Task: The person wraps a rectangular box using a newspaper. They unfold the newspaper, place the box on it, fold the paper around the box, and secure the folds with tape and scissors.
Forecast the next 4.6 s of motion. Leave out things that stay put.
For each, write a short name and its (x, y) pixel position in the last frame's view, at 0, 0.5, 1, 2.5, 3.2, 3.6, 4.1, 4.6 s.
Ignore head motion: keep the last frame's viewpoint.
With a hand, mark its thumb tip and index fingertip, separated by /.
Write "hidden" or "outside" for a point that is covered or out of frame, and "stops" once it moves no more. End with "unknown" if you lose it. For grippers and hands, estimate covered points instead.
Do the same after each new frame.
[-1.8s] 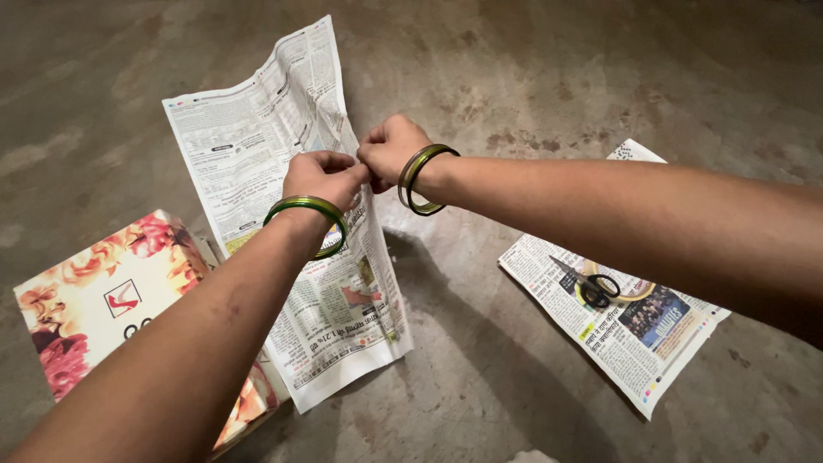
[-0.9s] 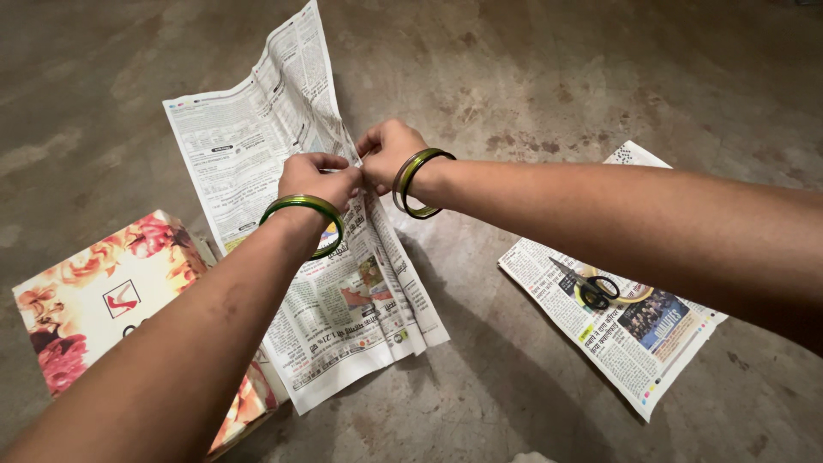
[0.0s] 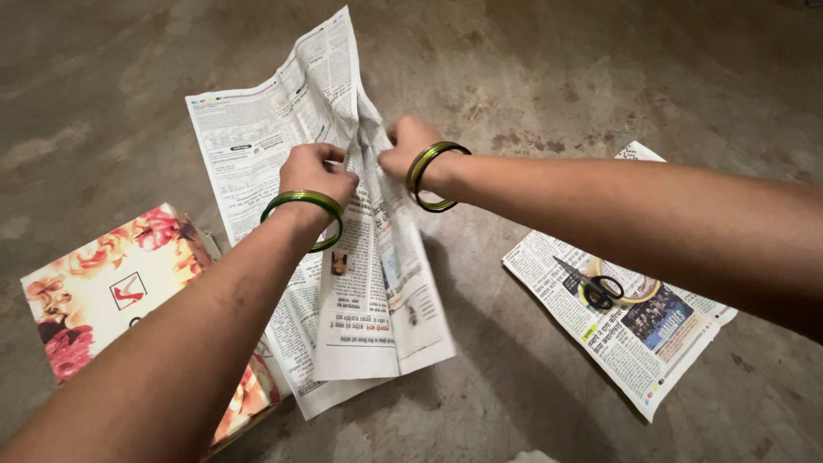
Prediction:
large newspaper sheet: (337, 219) (346, 210) (359, 217) (328, 235) (334, 215) (327, 212) (348, 223) (316, 233)
left hand: (347, 175)/(343, 160) (278, 190)/(269, 176) (234, 224)/(227, 213) (200, 286)/(176, 260) (356, 284)/(333, 244) (349, 282)/(322, 223) (320, 308)/(296, 232) (298, 373)/(267, 277)
right hand: (387, 154)/(387, 151) (434, 147)/(435, 132) (477, 168)/(449, 93) (499, 166)/(468, 126) (420, 255)/(370, 245) (410, 276)/(370, 253) (435, 287)/(389, 249) (396, 308)/(346, 264)

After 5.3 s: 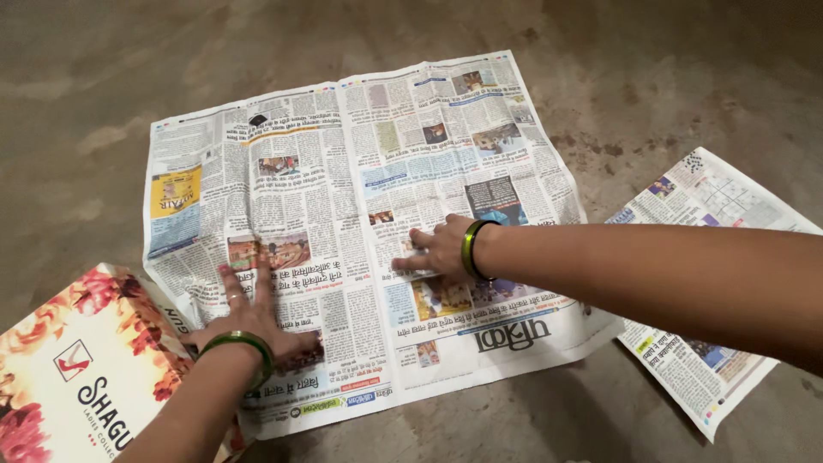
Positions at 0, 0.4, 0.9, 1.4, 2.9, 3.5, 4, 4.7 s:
large newspaper sheet: (366, 219) (366, 213) (366, 206) (370, 204) (348, 208) stops
floral shoebox: (93, 401) (93, 401) (59, 395) outside stops
left hand: (313, 340)/(257, 260) (311, 339)/(245, 269) (276, 384)/(219, 303) (345, 313)/(304, 228) (343, 327)/(351, 256) (236, 324)/(228, 248) (88, 398)/(14, 317) (99, 432)/(3, 354)
right hand: (447, 285)/(392, 266) (480, 248)/(428, 251) (472, 267)/(425, 243) (453, 290)/(406, 255) (399, 315)/(355, 267) (297, 301)/(246, 245) (146, 330)/(89, 263) (77, 338)/(117, 253)

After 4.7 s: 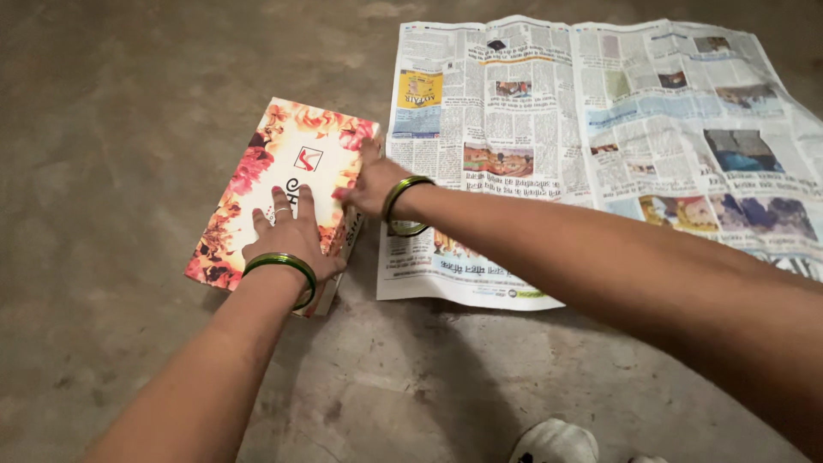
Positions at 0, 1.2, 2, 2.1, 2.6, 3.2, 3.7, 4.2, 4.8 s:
large newspaper sheet: (585, 148) (585, 148) (585, 144) (584, 142) (571, 155) (569, 174) stops
floral shoebox: (289, 199) (289, 199) (289, 199) (289, 199) (289, 199) (289, 199) (289, 199) (289, 199) (230, 210)
left hand: (345, 270)/(302, 184) (341, 272)/(290, 192) (345, 279)/(299, 195) (354, 278)/(302, 194) (386, 272)/(340, 177) (389, 298)/(384, 203) (391, 314)/(385, 238) (377, 328)/(365, 258) (269, 211)/(218, 182)
right hand: (338, 194)/(372, 139) (472, 277)/(487, 233) (487, 320)/(482, 307) (484, 318)/(480, 304) (465, 326)/(445, 308) (424, 295)/(441, 277) (380, 204)/(400, 195) (305, 174)/(341, 191) (289, 176)/(330, 186)

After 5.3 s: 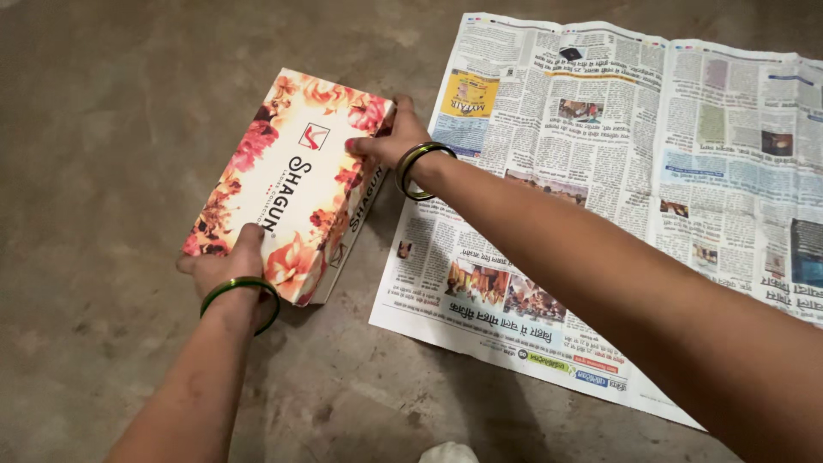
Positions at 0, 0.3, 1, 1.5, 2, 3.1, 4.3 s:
floral shoebox: (291, 183) (285, 184) (510, 112) (722, 146) (729, 180) (758, 181) (794, 179)
left hand: (257, 231)/(191, 253) (244, 227)/(181, 252) (441, 155)/(360, 137) (596, 174)/(521, 130) (610, 201)/(541, 146) (628, 203)/(558, 177) (654, 188)/(612, 200)
right hand: (350, 146)/(393, 99) (352, 154)/(384, 111) (608, 85)/(639, 74) (797, 160)/outside (795, 190)/(817, 202) (744, 190)/(773, 193) (772, 199)/(787, 193)

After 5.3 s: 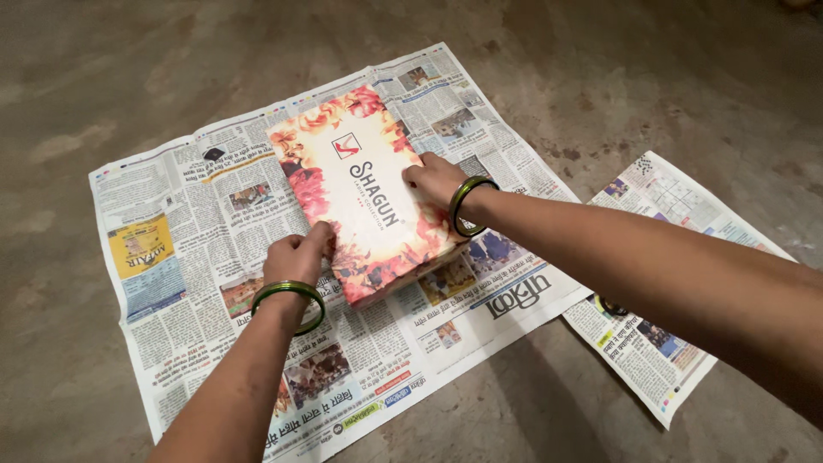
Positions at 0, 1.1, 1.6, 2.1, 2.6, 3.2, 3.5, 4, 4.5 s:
left hand: (322, 230)/(319, 253) (284, 263)/(276, 262) (300, 234)/(300, 229) (301, 234)/(304, 227) (308, 243)/(307, 238) (314, 237)/(307, 239) (317, 237)/(310, 242) (318, 236)/(309, 245) (321, 237)/(305, 228)
right hand: (407, 169)/(414, 177) (398, 175)/(407, 194) (397, 175)/(407, 189) (395, 172)/(406, 188) (397, 177)/(411, 195) (401, 177)/(413, 191) (403, 178)/(421, 189) (403, 180)/(419, 192) (400, 177)/(419, 211)

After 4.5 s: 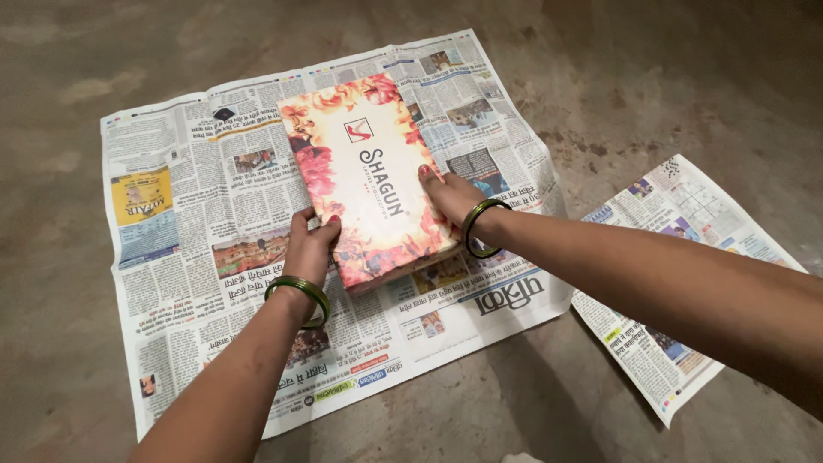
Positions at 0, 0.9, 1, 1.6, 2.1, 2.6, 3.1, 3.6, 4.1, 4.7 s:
left hand: (336, 219)/(321, 210) (341, 220)/(323, 212) (341, 218)/(323, 210) (344, 223)/(315, 212) (346, 223)/(310, 203) (337, 219)/(315, 205) (344, 222)/(316, 206) (346, 225)/(309, 204) (365, 235)/(364, 189) (367, 259)/(386, 205)
right hand: (421, 166)/(437, 202) (421, 163)/(439, 176) (419, 161)/(436, 172) (415, 166)/(428, 157) (421, 166)/(433, 138) (422, 166)/(438, 139) (417, 160)/(426, 140) (421, 174)/(422, 139) (423, 208)/(402, 169) (445, 232)/(399, 191)

